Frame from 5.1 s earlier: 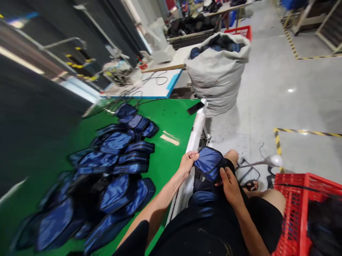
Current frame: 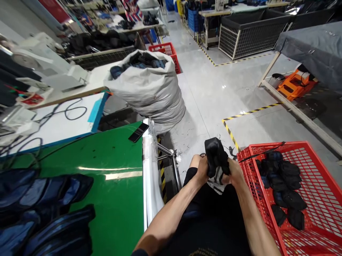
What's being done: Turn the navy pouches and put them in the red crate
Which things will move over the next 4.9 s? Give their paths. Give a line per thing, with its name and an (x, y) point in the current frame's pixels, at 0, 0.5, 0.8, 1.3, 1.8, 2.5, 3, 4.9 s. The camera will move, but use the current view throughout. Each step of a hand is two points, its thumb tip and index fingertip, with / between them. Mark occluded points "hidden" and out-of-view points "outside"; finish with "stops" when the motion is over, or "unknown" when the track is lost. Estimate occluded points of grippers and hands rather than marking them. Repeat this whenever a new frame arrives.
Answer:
navy pouch: (216, 156) (219, 160) (218, 166) (214, 179) (219, 212) (220, 211) (221, 208) hidden
navy pouch: (63, 223) (63, 223) (63, 223) (63, 223) (63, 223) (63, 223) (63, 223) (80, 210)
left hand: (214, 155)/(211, 162) (212, 164)/(213, 167) unknown

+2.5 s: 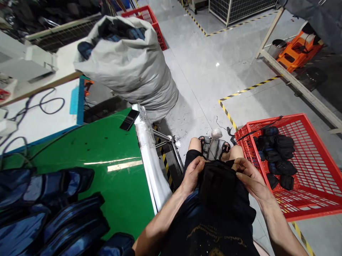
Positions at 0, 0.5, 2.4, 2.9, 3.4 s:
navy pouch: (74, 211) (74, 211) (82, 198) (194, 164) (213, 165)
left hand: (203, 161)/(203, 167) (211, 166)/(211, 167) (83, 206)/(77, 197) (201, 178)/(191, 171) (198, 169)/(197, 176)
right hand: (235, 172)/(232, 164) (227, 173)/(228, 170) unknown

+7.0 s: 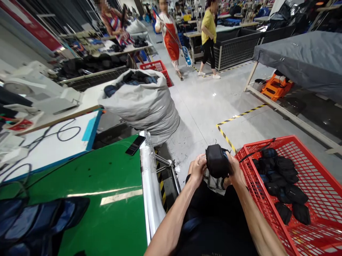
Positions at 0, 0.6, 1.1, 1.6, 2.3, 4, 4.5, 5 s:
navy pouch: (217, 161) (218, 184) (212, 204) (218, 204) (219, 206) hidden hidden hidden
navy pouch: hidden hidden hidden hidden hidden outside outside (188, 181)
left hand: (207, 159)/(205, 157) (213, 184)/(217, 180) (205, 189)/(200, 196) (208, 189)/(207, 195) (216, 195)/(212, 194) outside outside (183, 185)/(179, 189)
right hand: (227, 151)/(225, 162) (219, 182)/(219, 188) (221, 192)/(216, 192) (228, 189)/(228, 192) (220, 193)/(224, 192) unknown

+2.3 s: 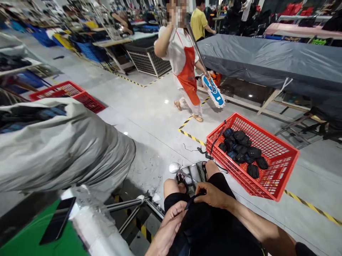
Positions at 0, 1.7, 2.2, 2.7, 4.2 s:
navy pouch: hidden outside outside (159, 212) (190, 195)
left hand: (189, 209)/(188, 210) outside outside (150, 228)/(148, 234) (178, 206)/(180, 220)

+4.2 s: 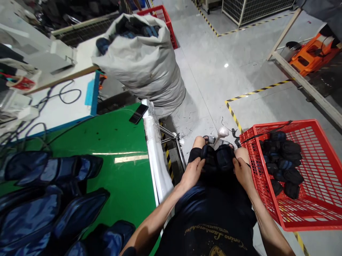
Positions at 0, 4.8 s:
navy pouch: (218, 159) (219, 138)
left hand: (207, 159)/(203, 168) (212, 126)/(211, 135)
right hand: (231, 158)/(232, 164) (221, 139)/(222, 142)

